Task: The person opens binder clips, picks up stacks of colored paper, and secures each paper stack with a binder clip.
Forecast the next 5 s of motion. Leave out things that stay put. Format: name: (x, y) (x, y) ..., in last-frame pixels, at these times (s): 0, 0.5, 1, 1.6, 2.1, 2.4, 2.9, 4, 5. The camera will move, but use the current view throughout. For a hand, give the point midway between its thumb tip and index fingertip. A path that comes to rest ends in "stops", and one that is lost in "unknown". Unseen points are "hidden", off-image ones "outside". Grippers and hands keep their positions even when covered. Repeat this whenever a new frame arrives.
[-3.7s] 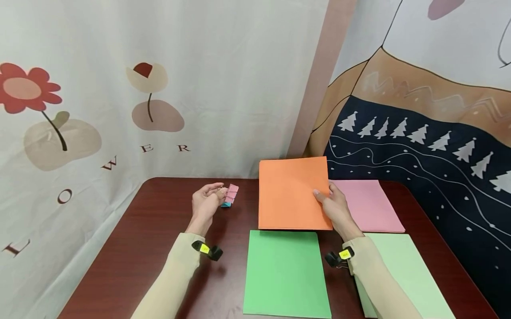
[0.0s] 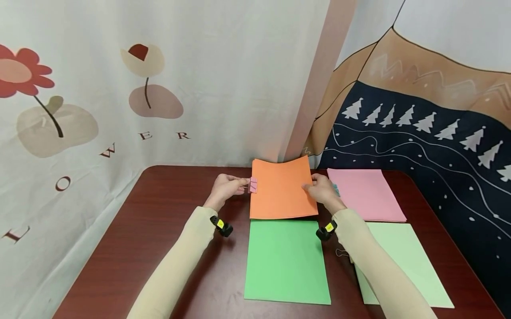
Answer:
left hand: (239, 181) (242, 183) (243, 184) (242, 183) (231, 173) (218, 172) (212, 184) (211, 182) (209, 187)
right hand: (299, 181) (299, 185) (302, 187) (301, 187) (302, 189) (302, 200) (301, 225) (300, 231) (299, 234)

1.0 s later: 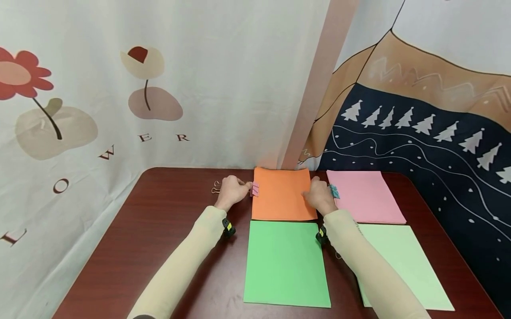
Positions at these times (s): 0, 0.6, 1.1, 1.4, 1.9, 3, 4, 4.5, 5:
blue binder clip: (227, 187) (227, 187) (227, 187) (227, 187) (227, 190) (224, 192) (224, 195) stops
left hand: (242, 186) (241, 184) (230, 174) (217, 173) (211, 186) (211, 184) (208, 189) (206, 193) (205, 195)
right hand: (301, 188) (300, 189) (301, 191) (301, 202) (300, 227) (300, 233) (299, 236) (302, 235) (300, 226)

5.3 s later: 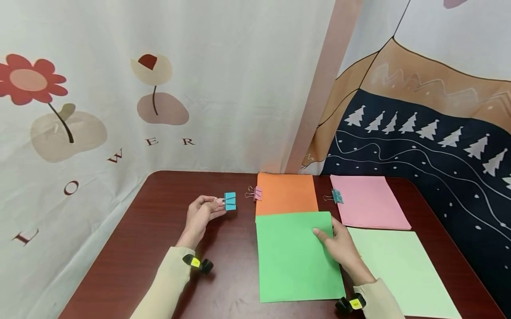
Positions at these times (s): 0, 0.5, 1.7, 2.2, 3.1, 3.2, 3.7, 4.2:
bright green paper stack: (298, 256) (302, 241) (300, 232) (296, 233) (293, 256) (292, 259) (293, 267) (293, 267)
blue binder clip: (230, 201) (241, 210) (257, 223) (259, 224) (256, 245) (256, 248) (256, 255) hidden
left hand: (211, 200) (222, 208) (238, 221) (239, 222) (238, 244) (238, 246) (239, 255) unknown
right hand: (309, 225) (316, 214) (316, 204) (311, 209) (305, 224) (305, 226) (310, 233) unknown

